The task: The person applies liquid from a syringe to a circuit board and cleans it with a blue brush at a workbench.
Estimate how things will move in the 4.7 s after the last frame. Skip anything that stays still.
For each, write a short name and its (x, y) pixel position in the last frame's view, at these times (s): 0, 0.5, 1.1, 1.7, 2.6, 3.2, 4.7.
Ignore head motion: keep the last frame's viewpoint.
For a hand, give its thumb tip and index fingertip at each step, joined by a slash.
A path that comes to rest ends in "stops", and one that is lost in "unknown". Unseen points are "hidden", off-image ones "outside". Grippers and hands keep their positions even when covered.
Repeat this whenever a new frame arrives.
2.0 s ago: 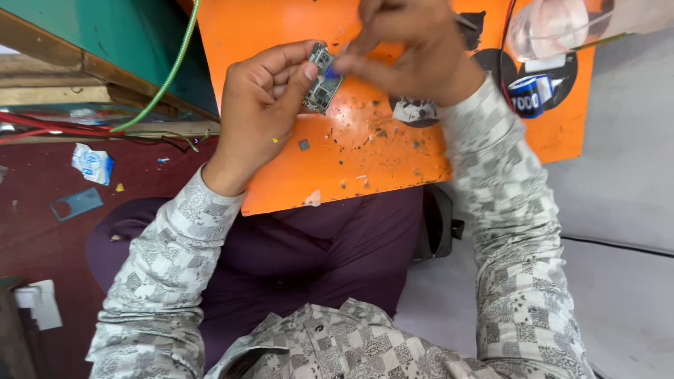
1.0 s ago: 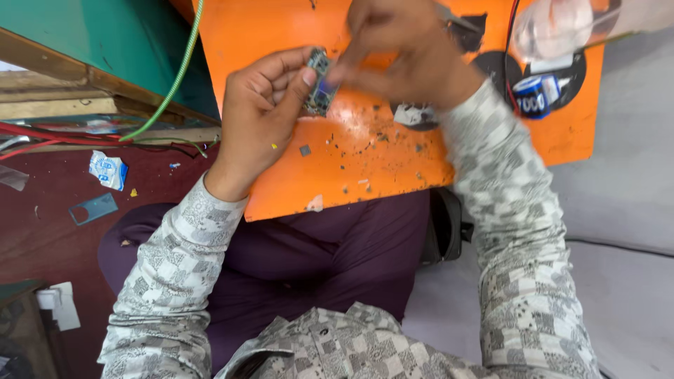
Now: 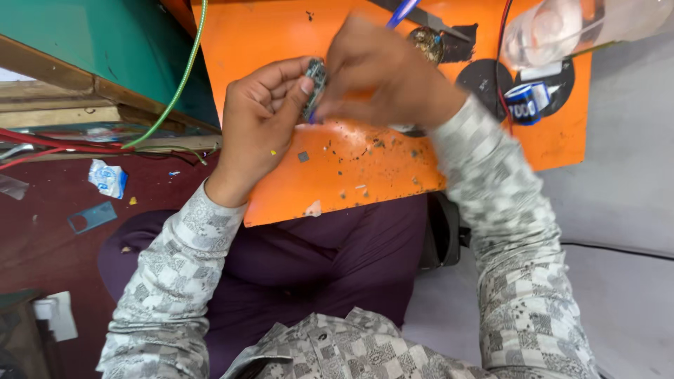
blue toothbrush: (314, 116) (308, 123) (327, 91) (329, 90) (315, 117) (318, 118) (327, 90)
right hand: (326, 112)/(344, 96) (323, 109)/(343, 93) (328, 103)/(342, 84) (333, 103)/(352, 84) (331, 119)/(339, 98) (340, 114)/(349, 94) (327, 114)/(342, 95)

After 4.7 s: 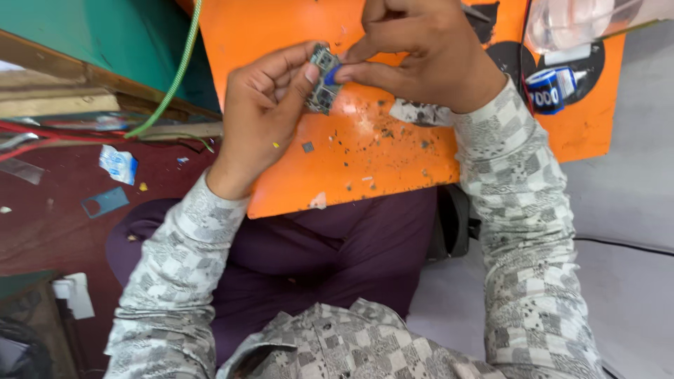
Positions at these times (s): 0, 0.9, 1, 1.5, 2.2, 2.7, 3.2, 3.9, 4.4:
blue toothbrush: (333, 75) (323, 97) (317, 105) (312, 120) (341, 68) outside outside (399, 3) (619, 76)
right hand: (333, 101)/(349, 80) (339, 104)/(357, 84) (336, 100)/(350, 83) (332, 112)/(345, 93) (359, 83)/(367, 65) outside (404, 5)/outside (355, 58)/outside (560, 65)/(601, 47)

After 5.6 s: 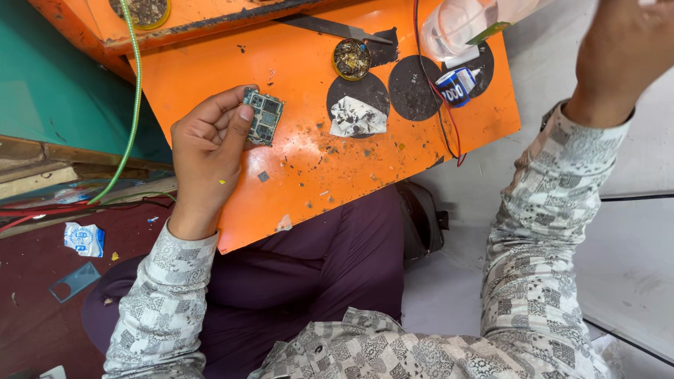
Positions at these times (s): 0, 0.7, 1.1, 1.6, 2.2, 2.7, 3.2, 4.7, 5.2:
blue toothbrush: hidden hidden hidden outside (269, 121) (267, 126) (266, 127) (266, 122) (262, 146)
clear plastic bottle with green label: hidden (484, 19) (492, 9) (490, 11) (469, 15) stops

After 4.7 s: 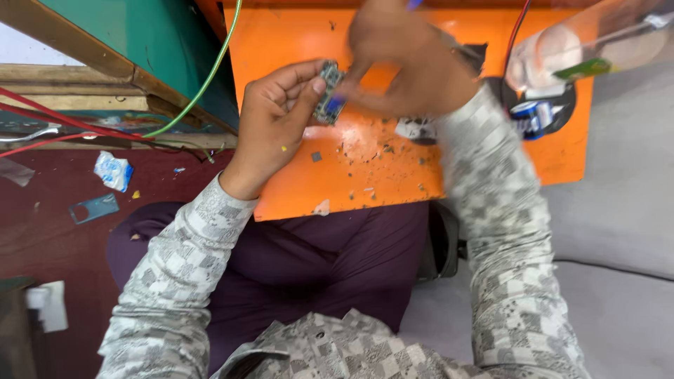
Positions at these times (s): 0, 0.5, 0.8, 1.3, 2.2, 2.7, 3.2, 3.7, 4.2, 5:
blue toothbrush: (335, 104) (325, 126) (330, 119) (327, 126) (321, 125) (321, 123) (343, 90) (339, 97) (328, 126) (340, 104)
right hand: (338, 101)/(360, 87) (342, 100)/(368, 83) (347, 103)/(371, 88) (347, 102)/(369, 88) (334, 102)/(359, 87) (334, 103)/(357, 89) (336, 97)/(353, 83) (334, 105)/(352, 84) (344, 113)/(366, 90) (343, 100)/(366, 83)

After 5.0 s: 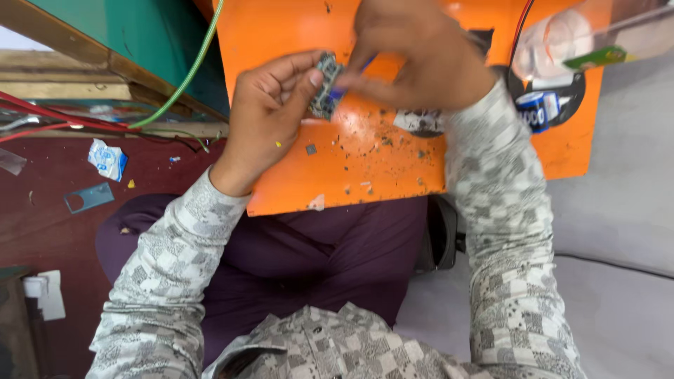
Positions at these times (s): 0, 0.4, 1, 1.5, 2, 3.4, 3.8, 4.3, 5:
blue toothbrush: (337, 93) (325, 115) (333, 107) (325, 113) (332, 102) (337, 79) (335, 98) (331, 92) (344, 75)
right hand: (339, 87)/(364, 69) (339, 101)/(363, 81) (338, 101)/(366, 83) (341, 97)/(366, 81) (336, 99)/(358, 79) (338, 86)/(361, 67) (338, 95)/(360, 72) (336, 98)/(355, 75) (338, 87)/(357, 70)

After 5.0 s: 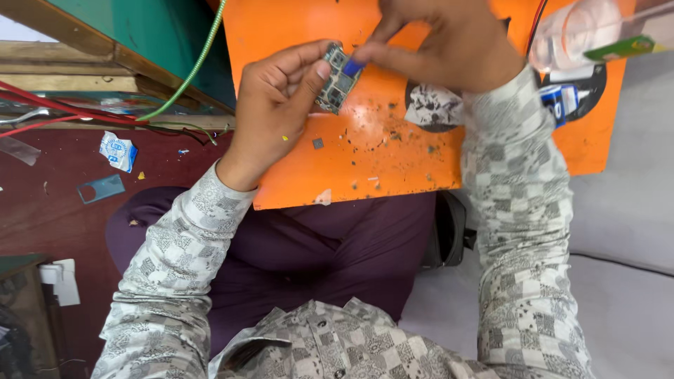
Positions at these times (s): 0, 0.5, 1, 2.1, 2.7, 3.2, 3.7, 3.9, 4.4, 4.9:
small green circuit board: (338, 79) (334, 76) (330, 79) (332, 79) (332, 78) (324, 80) (335, 80) (325, 79) (332, 83) (332, 82)
blue toothbrush: (353, 66) (342, 100) (332, 104) (350, 79) (341, 85) (322, 114) (351, 73) (325, 112) (329, 89) (336, 92)
right hand: (346, 78)/(366, 60) (346, 102)/(367, 80) (350, 96)/(369, 72) (346, 87)/(365, 67) (350, 90)/(364, 71) (339, 97)/(362, 77) (342, 86)/(361, 65) (334, 103)/(353, 79) (340, 87)/(358, 63) (341, 94)/(360, 68)

